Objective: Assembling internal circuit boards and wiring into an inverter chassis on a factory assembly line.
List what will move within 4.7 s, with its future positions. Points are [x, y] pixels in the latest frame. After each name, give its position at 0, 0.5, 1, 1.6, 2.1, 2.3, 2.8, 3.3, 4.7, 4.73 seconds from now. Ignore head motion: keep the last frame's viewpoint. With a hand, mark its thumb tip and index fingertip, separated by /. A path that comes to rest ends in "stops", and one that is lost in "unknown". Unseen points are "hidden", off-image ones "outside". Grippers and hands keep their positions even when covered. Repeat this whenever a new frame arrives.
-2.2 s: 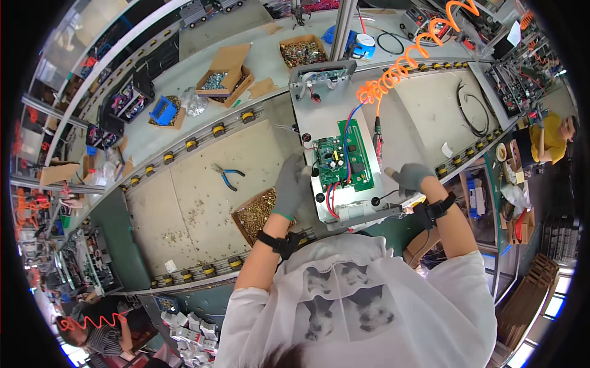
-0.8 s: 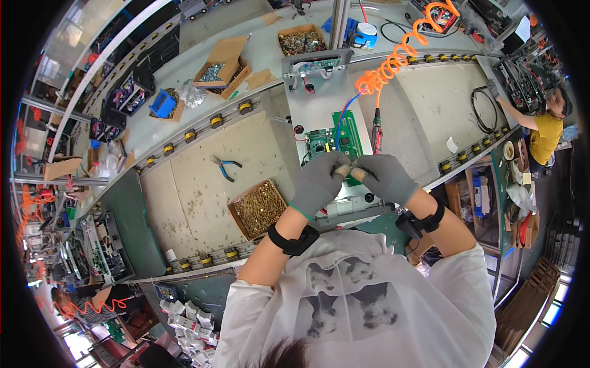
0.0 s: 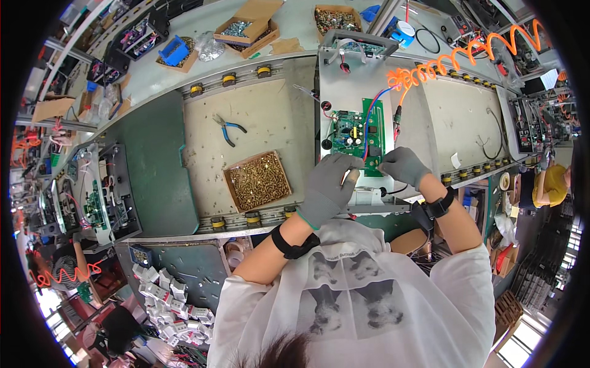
thin black cable: [397, 190] [398, 192] [401, 188] [421, 173] stops
gray ribbon cable: hidden hidden hidden hidden hidden hidden [350, 81] [350, 81] [337, 84] [337, 84]
left hand: [355, 172]/[359, 165] [356, 172]/[360, 165] [341, 175]/[346, 166] [336, 202]/[322, 187] [305, 101]/[291, 86] [316, 105]/[305, 92] [374, 165]/[363, 160] [363, 161]/[356, 144] [309, 170]/[311, 163] [308, 170]/[311, 163]
right hand: [382, 167]/[385, 171] [381, 164]/[388, 167] [394, 170]/[395, 167] [382, 215]/[388, 212] [408, 201]/[415, 209] [408, 202]/[414, 208] [393, 148]/[388, 129] [373, 154]/[363, 150] [362, 136]/[358, 134] [362, 135]/[358, 133]

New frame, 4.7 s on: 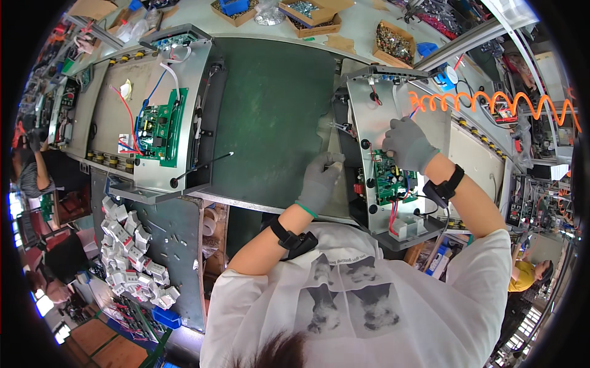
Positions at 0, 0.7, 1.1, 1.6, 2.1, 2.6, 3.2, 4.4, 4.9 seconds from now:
red and blue wire pair: [410, 115] [410, 115] [410, 115] [406, 147] [365, 186] [366, 190] [419, 213] [387, 210] [385, 213]
gray ribbon cable: [395, 103] [395, 104] [397, 104] [367, 119] stops
left hand: [339, 165]/[342, 160] [340, 165]/[343, 160] [339, 166]/[341, 161] [340, 173]/[342, 169] [386, 190]/[386, 177] [357, 179]/[360, 175] [359, 197]/[362, 195] [375, 213]/[370, 209] [369, 216]/[369, 212]
right hand: [394, 154]/[391, 151] [393, 155]/[391, 151] [388, 149]/[385, 146] [402, 164]/[412, 169] [383, 193]/[379, 185] [381, 204]/[378, 189] [432, 229]/[428, 222] [402, 226]/[409, 225] [402, 231]/[403, 221]

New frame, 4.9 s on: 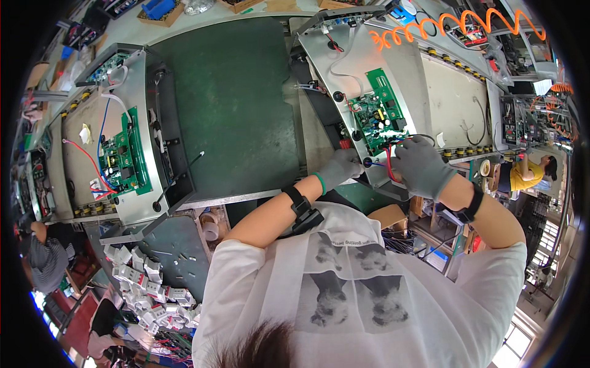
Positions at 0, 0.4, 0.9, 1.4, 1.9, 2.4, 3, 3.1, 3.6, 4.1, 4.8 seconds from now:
metal inverter chassis with green circuit board: [361, 101] [361, 101] [361, 101] [361, 101] [361, 101] [361, 101] [358, 100] [351, 99] [341, 105] [369, 92] [362, 87]
red pneumatic screwdriver: hidden hidden hidden hidden hidden hidden [384, 86] [384, 86] [392, 105] [458, 159] [453, 195]
red and blue wire pair: [382, 164] [385, 163] [383, 165] [382, 167] [379, 166] [374, 166] [431, 108] stops
left hand: [365, 171]/[364, 166] [362, 168]/[364, 163] [357, 166]/[358, 162] [360, 168]/[366, 161] [359, 165]/[364, 163] [339, 162]/[343, 157] [328, 126]/[324, 123] [331, 123]/[329, 124] [325, 127]/[318, 121] [385, 100]/[376, 101] [330, 96]/[339, 86]
right hand: [404, 177]/[402, 167] [414, 168]/[407, 165] [408, 163]/[407, 167] [406, 168]/[407, 169] [403, 173]/[401, 169] [409, 170]/[403, 160] [399, 148]/[399, 137] [385, 135]/[385, 121] [379, 129]/[382, 118] [430, 177]/[432, 160] [424, 211]/[415, 196]

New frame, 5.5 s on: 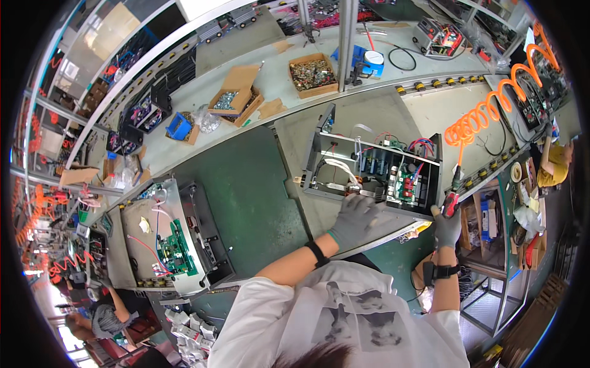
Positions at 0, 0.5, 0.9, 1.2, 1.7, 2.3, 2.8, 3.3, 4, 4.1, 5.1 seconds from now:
red pneumatic screwdriver: [452, 198] [452, 184] [452, 185] [452, 184] [471, 202] [466, 249] [473, 227] [498, 207] [497, 198] [496, 198] [506, 201]
dark green conveyor pallet: [244, 202] [241, 209] [211, 220] [196, 223] [194, 216] stops
handful of brass screws: hidden hidden hidden hidden hidden hidden [255, 231] [393, 226] [398, 225] [398, 225] hidden
left hand: [370, 222]/[374, 207] [307, 243]/[279, 224] [268, 255]/[242, 234] [248, 261]/[223, 239] [280, 236]/[272, 224] [264, 229]/[264, 227] [251, 222]/[255, 224] [398, 211]/[401, 217] [401, 210]/[402, 219] [403, 211]/[404, 218] [400, 195]/[393, 199]
right hand: [435, 209]/[452, 203] [444, 198]/[458, 189] [444, 196]/[457, 189] [447, 197]/[460, 189] [469, 204]/[474, 200] [489, 251]/[485, 231] [499, 225]/[492, 202] [496, 219]/[495, 201] [488, 221]/[488, 205] [488, 222]/[488, 206] [496, 220]/[497, 210]

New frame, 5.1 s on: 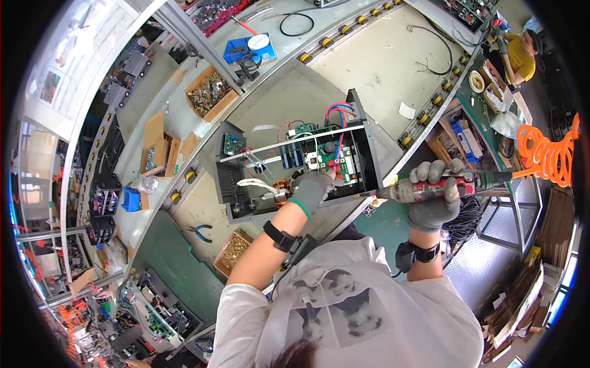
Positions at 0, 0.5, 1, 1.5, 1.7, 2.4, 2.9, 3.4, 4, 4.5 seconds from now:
red pneumatic screwdriver: [435, 187] [440, 186] [417, 159] [384, 136] [377, 136] [365, 143] [355, 147] [350, 145] [365, 139] [400, 170]
red and blue wire pair: [339, 138] [339, 133] [337, 137] [336, 136] [333, 137] [331, 136] [335, 118] [335, 118] [338, 132] [338, 132]
left hand: [336, 177]/[333, 182] [331, 153]/[323, 161] [326, 150]/[317, 160] [326, 157]/[316, 164] [323, 151]/[316, 161] [319, 153]/[314, 153] [317, 159]/[321, 158] [320, 156]/[329, 153] [311, 181]/[320, 179] [326, 183]/[339, 183]
right hand: [452, 182]/[452, 164] [454, 183]/[456, 166] [416, 152]/[421, 135] [366, 135]/[373, 118] [355, 138]/[362, 118] [339, 154]/[343, 135] [331, 158]/[333, 136] [327, 153]/[332, 134] [348, 140]/[353, 113] [410, 166]/[413, 139]

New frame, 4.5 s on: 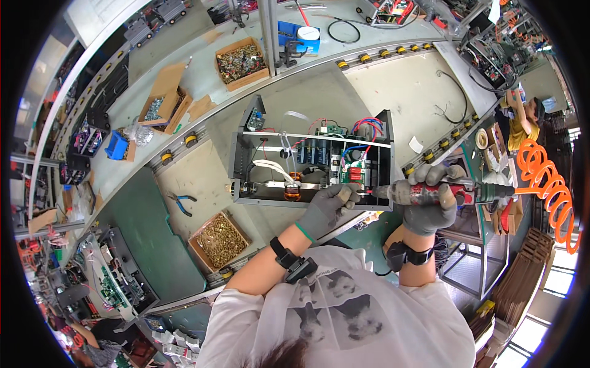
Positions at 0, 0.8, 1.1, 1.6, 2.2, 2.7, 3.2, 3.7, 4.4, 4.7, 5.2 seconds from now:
red pneumatic screwdriver: [435, 192] [442, 196] [447, 197] [434, 172] [422, 166] [403, 162] [407, 160] [404, 157] [417, 195] [410, 201] [411, 207]
handful of brass screws: [348, 197] hidden hidden hidden hidden hidden hidden hidden [323, 215] [316, 221] [323, 213]
left hand: [348, 187]/[357, 191] [356, 172]/[350, 180] [358, 167]/[350, 164] [361, 166]/[358, 169] [352, 171]/[356, 169] [354, 171]/[355, 170] [353, 176]/[356, 172] [342, 189]/[352, 186] [321, 194]/[331, 196] [317, 209]/[328, 204] [318, 200]/[330, 197]
right hand: [445, 191]/[452, 170] [454, 192]/[456, 175] [452, 190]/[458, 179] [429, 163]/[436, 155] [407, 160]/[418, 150] [381, 160]/[390, 149] [387, 154]/[397, 146] [384, 157]/[392, 143] [426, 191]/[430, 171] [420, 196]/[423, 175] [418, 203]/[423, 181]

